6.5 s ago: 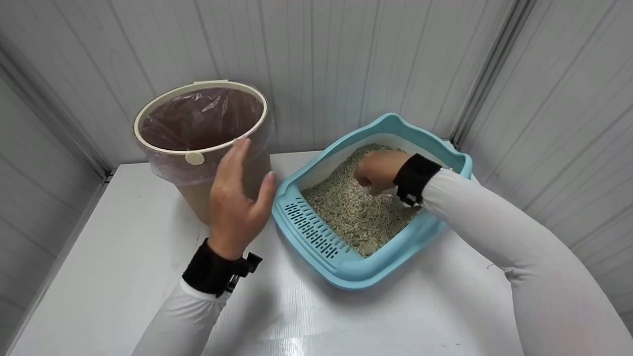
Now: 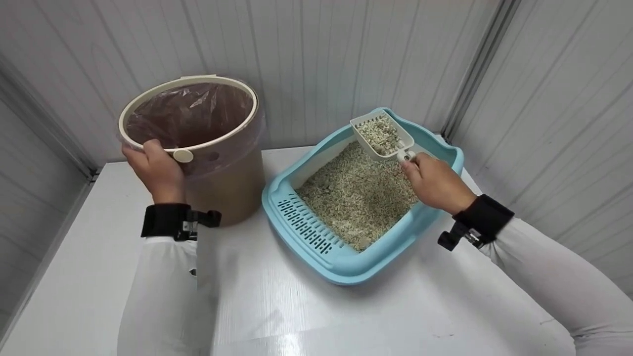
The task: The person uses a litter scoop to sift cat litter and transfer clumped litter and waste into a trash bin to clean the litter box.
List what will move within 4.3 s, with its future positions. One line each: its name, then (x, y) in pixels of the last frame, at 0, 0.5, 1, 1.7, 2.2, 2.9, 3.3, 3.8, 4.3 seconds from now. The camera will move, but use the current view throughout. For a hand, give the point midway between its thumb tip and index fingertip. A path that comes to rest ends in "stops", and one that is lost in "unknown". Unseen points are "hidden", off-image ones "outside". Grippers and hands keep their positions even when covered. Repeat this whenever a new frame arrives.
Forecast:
white slotted litter scoop: hidden (385, 131) (380, 166) (382, 157) (383, 144) (378, 151) (378, 148) (382, 140) (381, 142)

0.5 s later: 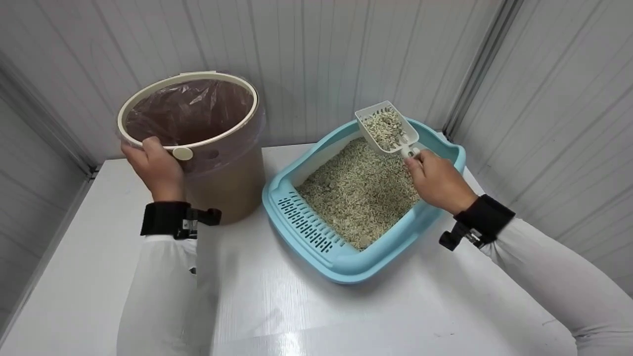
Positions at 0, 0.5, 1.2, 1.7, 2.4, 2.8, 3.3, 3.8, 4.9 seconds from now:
white slotted litter scoop: (389, 131) (383, 166) (385, 157) (386, 143) (381, 150) (381, 148) (386, 139) (384, 141) (376, 146)
right hand: (405, 164) (407, 179) (406, 171) (409, 169) (404, 171) (406, 170) (406, 165) (408, 168) (400, 169)

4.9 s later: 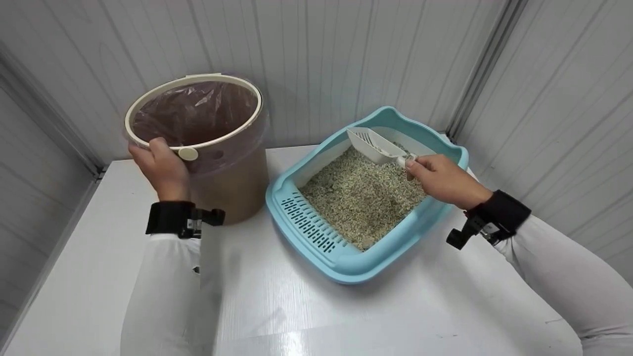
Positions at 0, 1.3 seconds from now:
white slotted litter scoop: (379, 147) (360, 130)
right hand: (403, 170) (388, 153)

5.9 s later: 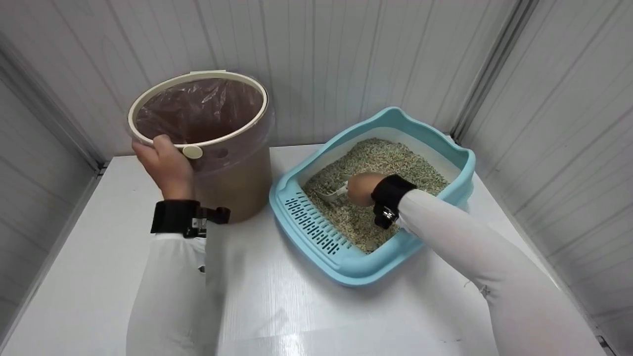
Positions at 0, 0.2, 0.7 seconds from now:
white slotted litter scoop: hidden (332, 193) (335, 175)

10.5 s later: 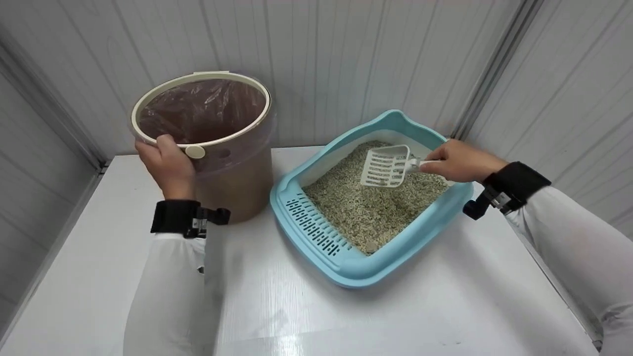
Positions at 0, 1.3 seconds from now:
white slotted litter scoop: (389, 166) (389, 211)
right hand: (418, 168) (407, 189)

